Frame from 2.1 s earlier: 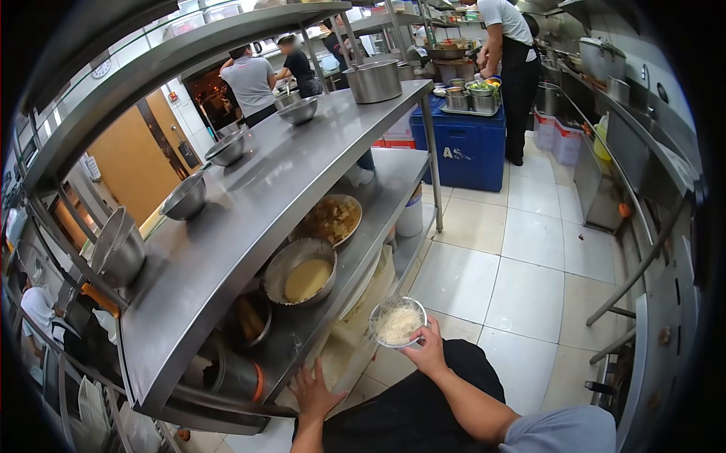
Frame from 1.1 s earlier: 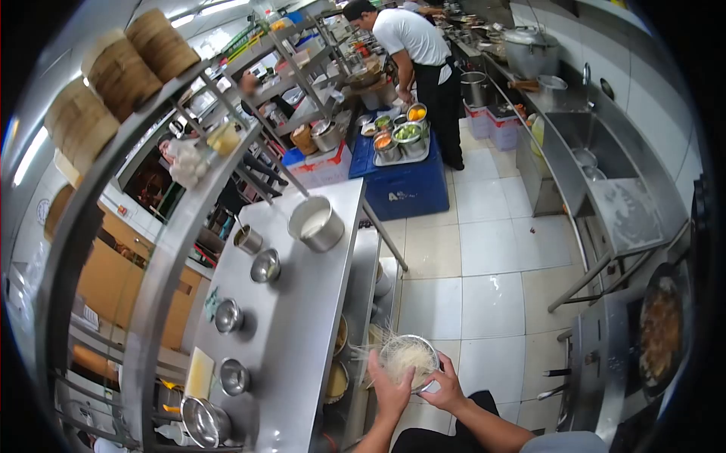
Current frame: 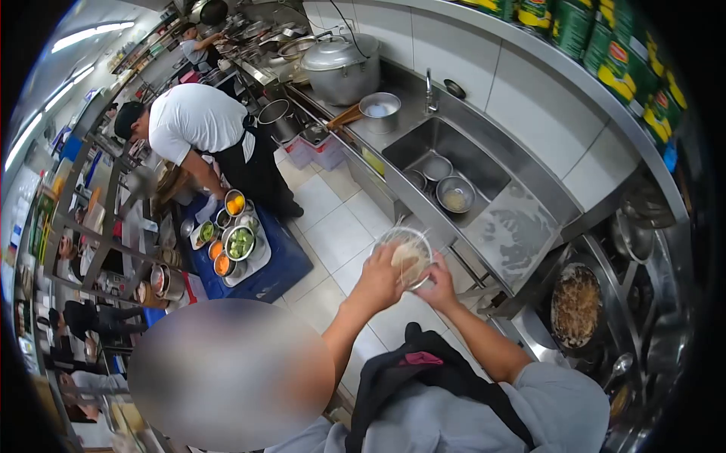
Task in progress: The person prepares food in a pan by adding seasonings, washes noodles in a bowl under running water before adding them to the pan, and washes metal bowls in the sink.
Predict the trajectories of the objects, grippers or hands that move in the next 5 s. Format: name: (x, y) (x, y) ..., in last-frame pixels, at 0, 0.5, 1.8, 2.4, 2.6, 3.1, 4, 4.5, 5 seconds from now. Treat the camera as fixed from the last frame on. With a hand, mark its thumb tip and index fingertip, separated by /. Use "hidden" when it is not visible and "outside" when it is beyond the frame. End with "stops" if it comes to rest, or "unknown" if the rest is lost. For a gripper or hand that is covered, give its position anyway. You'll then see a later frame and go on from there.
small steel bowl: (404, 257) (399, 161) (422, 141) (441, 153) (431, 148) (423, 135) (421, 129) (423, 133) (432, 143)
bunch of thin white noodles: (408, 260) (399, 158) (422, 141) (440, 156) (430, 151) (427, 134) hidden hidden hidden
left hand: (410, 277)/(412, 259) (378, 158)/(374, 147) (404, 127)/(406, 120) (424, 122)/(426, 122) (423, 126)/(427, 124) (433, 139)/(431, 132) (425, 141)/(420, 129) (429, 139)/(429, 129) (441, 146)/(441, 140)
right hand: (413, 289)/(423, 279) (419, 180)/(420, 171) (439, 127)/(436, 130) (464, 145)/(459, 149) (450, 143)/(446, 144) (443, 144)/(440, 141) (425, 130)/(419, 130) (431, 136)/(427, 132) (450, 152)/(447, 147)

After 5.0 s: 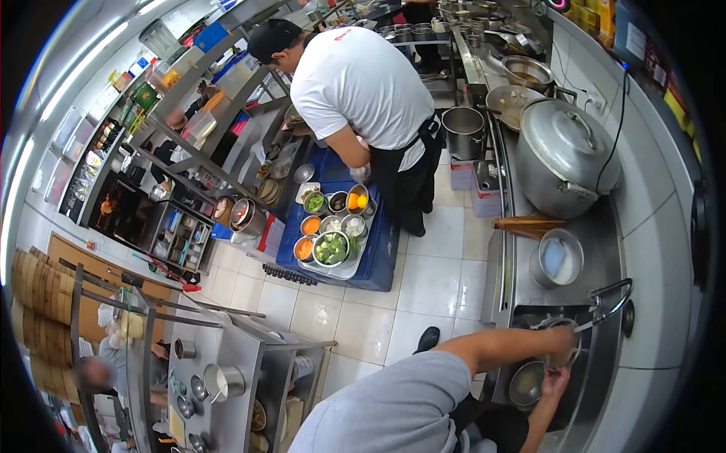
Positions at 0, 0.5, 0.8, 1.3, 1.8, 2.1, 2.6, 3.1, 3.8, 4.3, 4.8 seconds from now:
small steel bowl: (559, 343) (564, 360) (557, 371) (565, 380) (561, 377) (555, 380) (544, 412) outside outside hidden hidden
bunch of thin white noodles: hidden hidden (554, 382) (558, 381) (562, 379) (560, 381) (546, 415) outside outside hidden hidden
left hand: (558, 362)/(566, 352) (559, 379)/(574, 369) (557, 382)/(566, 378) (565, 383)/(575, 375) (583, 343)/(587, 346) (579, 313)/(582, 314) (555, 337)/(557, 334) outside outside unknown
right hand: (559, 368)/(565, 356) (559, 387)/(566, 375) (552, 394)/(559, 384) (556, 396)/(559, 386) (554, 398)/(560, 390) (549, 401)/(556, 394) (531, 431)/(538, 427) outside outside unknown

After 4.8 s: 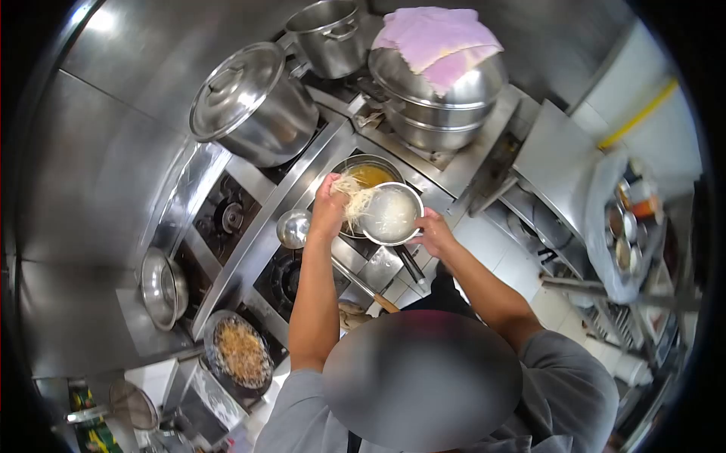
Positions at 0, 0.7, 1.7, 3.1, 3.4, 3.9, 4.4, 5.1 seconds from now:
small steel bowl: (390, 213) (408, 184) (396, 180) (393, 175) (398, 168) (359, 222) (266, 410) (206, 427)
bunch of thin white noodles: (355, 197) (369, 185) (363, 180) (359, 200) (359, 200) (359, 200) (359, 200) hidden
left hand: (348, 197)/(347, 180) (409, 188)/(410, 165) (367, 180)/(365, 167) (398, 183)/(398, 178) (360, 197)/(356, 189) (336, 330)/(336, 325) outside outside
right hand: (413, 224)/(409, 212) (427, 186)/(420, 179) (418, 181)/(410, 174) (413, 174)/(407, 168) (420, 166)/(413, 159) (382, 217)/(369, 204) (271, 409)/(262, 399) (207, 424)/(203, 419)

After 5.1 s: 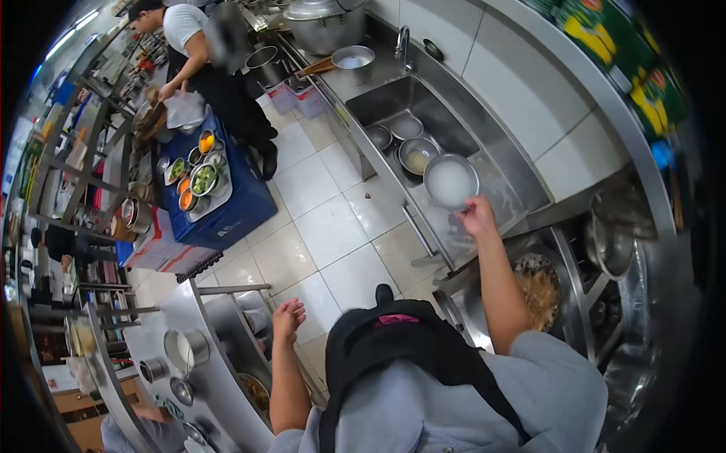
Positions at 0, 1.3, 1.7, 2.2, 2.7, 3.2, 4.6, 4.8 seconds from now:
small steel bowl: (451, 181) (403, 116) (390, 96) (420, 108) (390, 96) (408, 99) (416, 131) (414, 142)
left hand: (296, 302)/(296, 299) (404, 81)/(407, 80) (400, 103)/(397, 100) (405, 75)/(409, 75) (398, 101)/(399, 94) (393, 102)/(399, 91) (384, 127)/(382, 128) (382, 131)/(381, 130)
right hand: (468, 202)/(469, 188) (410, 99)/(412, 104) (395, 85)/(399, 87) (425, 101)/(430, 90) (398, 91)/(401, 89) (415, 94)/(420, 94) (415, 114)/(420, 122) (419, 127)/(422, 128)

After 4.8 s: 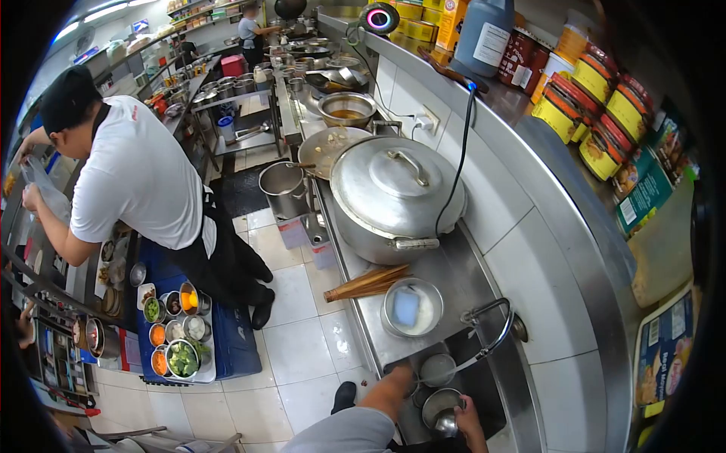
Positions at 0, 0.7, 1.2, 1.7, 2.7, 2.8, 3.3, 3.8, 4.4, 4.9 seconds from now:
small steel bowl: (446, 422) (477, 392) (453, 386) (458, 420) (470, 421) (475, 418) (490, 401) (447, 425) (433, 382) (434, 399)
small steel bowl: (406, 383) (434, 371) (437, 372) (457, 417) (469, 419) (474, 417) (488, 404) (447, 426) (431, 383) (431, 399)
small steel bowl: (437, 369) (437, 369) (437, 369) (437, 369) (432, 376) (434, 376) (443, 379) (445, 425) (427, 382) (427, 397)
left hand: (411, 379)/(410, 373) (416, 372)/(413, 369) (424, 373)/(425, 366) (459, 390)/(464, 383) (415, 372)/(412, 371) (414, 373)/(414, 374) (438, 388)/(434, 387) (429, 402)/(428, 401) (427, 385)/(427, 379) (432, 402)/(437, 407)
right hand: (457, 405)/(459, 404) (489, 390)/(498, 364) (462, 364)/(455, 349) (476, 397)/(469, 396) (483, 414)/(480, 418) (487, 412)/(485, 419) (488, 406)/(496, 407) (442, 437)/(448, 429) (443, 364)/(443, 360) (409, 414)/(410, 418)

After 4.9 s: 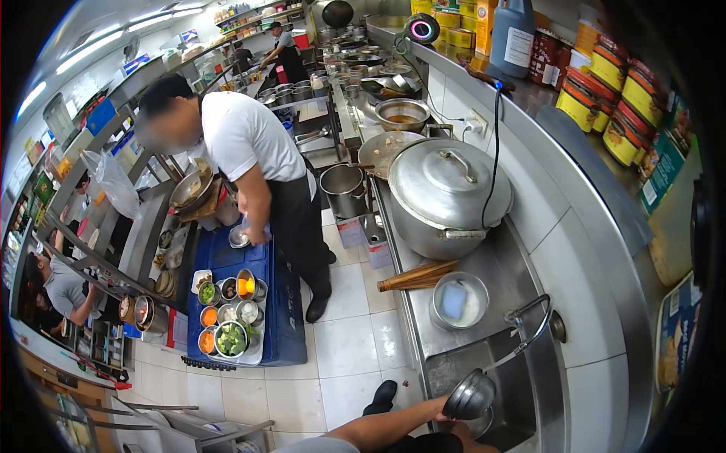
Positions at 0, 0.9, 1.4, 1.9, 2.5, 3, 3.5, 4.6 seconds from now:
small steel bowl: (470, 395) (406, 380) (406, 384) (409, 389) (391, 398) (344, 452) outside outside
small steel bowl: (467, 394) (404, 379) (401, 381) (403, 386) (384, 397) outside outside outside
small steel bowl: (464, 393) (401, 379) (395, 378) (397, 384) (378, 396) outside outside outside
larger steel mixing bowl: (474, 421) (484, 373) (485, 375) (478, 379) (495, 359) (505, 350) (464, 451) outside
left hand: (468, 398)/(472, 403) (411, 371)/(424, 376) (409, 378)/(422, 383) (409, 383)/(421, 386) (386, 400)/(393, 404) (342, 452)/outside outside outside
right hand: (444, 413)/(444, 417) (515, 365)/(498, 365) (466, 400)/(466, 388) (487, 367)/(502, 350) (510, 331)/(509, 328) (524, 328)/(522, 323) (464, 435)/(466, 417) outside

